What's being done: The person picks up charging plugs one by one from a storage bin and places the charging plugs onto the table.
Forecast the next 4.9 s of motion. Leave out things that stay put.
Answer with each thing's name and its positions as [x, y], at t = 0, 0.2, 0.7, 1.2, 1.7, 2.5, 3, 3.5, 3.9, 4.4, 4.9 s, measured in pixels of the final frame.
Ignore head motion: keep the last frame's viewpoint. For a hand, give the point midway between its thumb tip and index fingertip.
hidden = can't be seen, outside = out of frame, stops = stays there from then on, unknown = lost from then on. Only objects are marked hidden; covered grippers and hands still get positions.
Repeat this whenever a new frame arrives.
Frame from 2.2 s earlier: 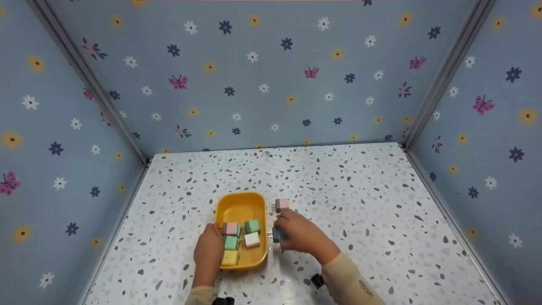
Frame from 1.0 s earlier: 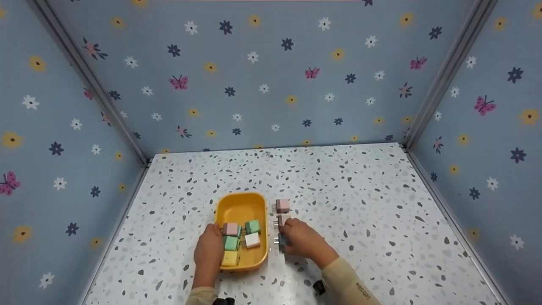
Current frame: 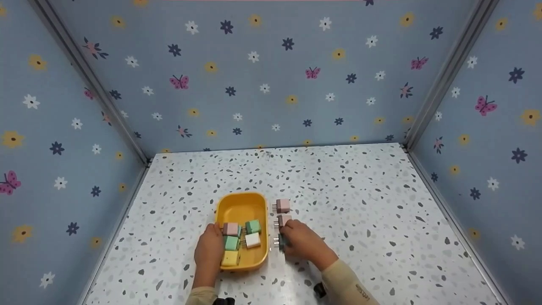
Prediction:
right hand: [276, 236] [276, 237] [276, 236] [274, 232] [266, 227] [242, 236] [237, 243] [233, 251] [232, 252] stops

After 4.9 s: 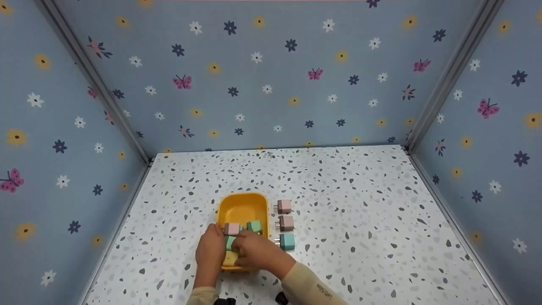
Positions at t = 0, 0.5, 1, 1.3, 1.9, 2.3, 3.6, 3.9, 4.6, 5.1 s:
yellow charging plug: [230, 258] [231, 258] [230, 259] [230, 258] [231, 259] [234, 258] [238, 256] [242, 253] [261, 234] [276, 222]
right hand: [229, 254] [231, 254] [231, 253] [231, 252] [231, 251] [234, 252] [241, 252] [241, 250] [259, 231] [273, 220]

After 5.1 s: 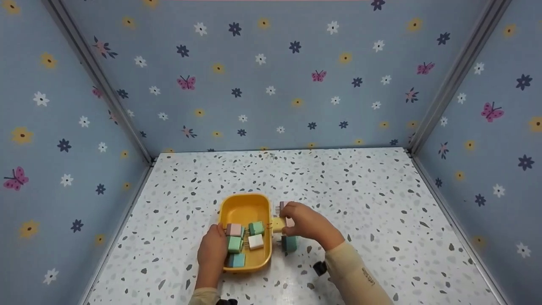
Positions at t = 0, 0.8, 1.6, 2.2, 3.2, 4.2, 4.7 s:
yellow charging plug: [279, 224] [298, 212] [306, 207] stops
right hand: [275, 222] [295, 210] [303, 205] [303, 204] [298, 198] [248, 230] [246, 237]

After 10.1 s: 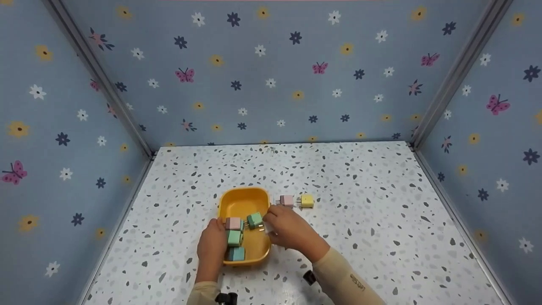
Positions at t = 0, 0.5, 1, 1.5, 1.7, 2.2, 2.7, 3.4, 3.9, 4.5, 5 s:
white charging plug: [268, 227] [279, 224] [288, 221] [296, 219] [298, 219] [303, 219] hidden hidden hidden hidden hidden
right hand: [262, 224] [272, 220] [282, 218] [290, 216] [293, 216] [297, 214] stops

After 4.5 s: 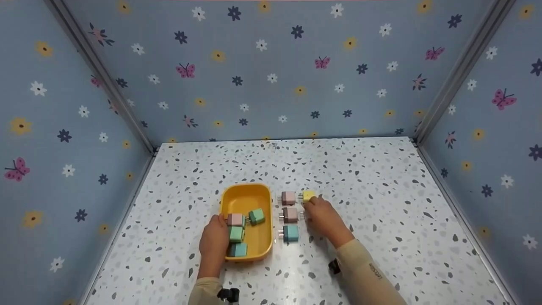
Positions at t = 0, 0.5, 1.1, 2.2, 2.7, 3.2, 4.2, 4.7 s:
right hand: [300, 208] [298, 206] [290, 206] [262, 212] [254, 218] [247, 216] [244, 212] [243, 211]

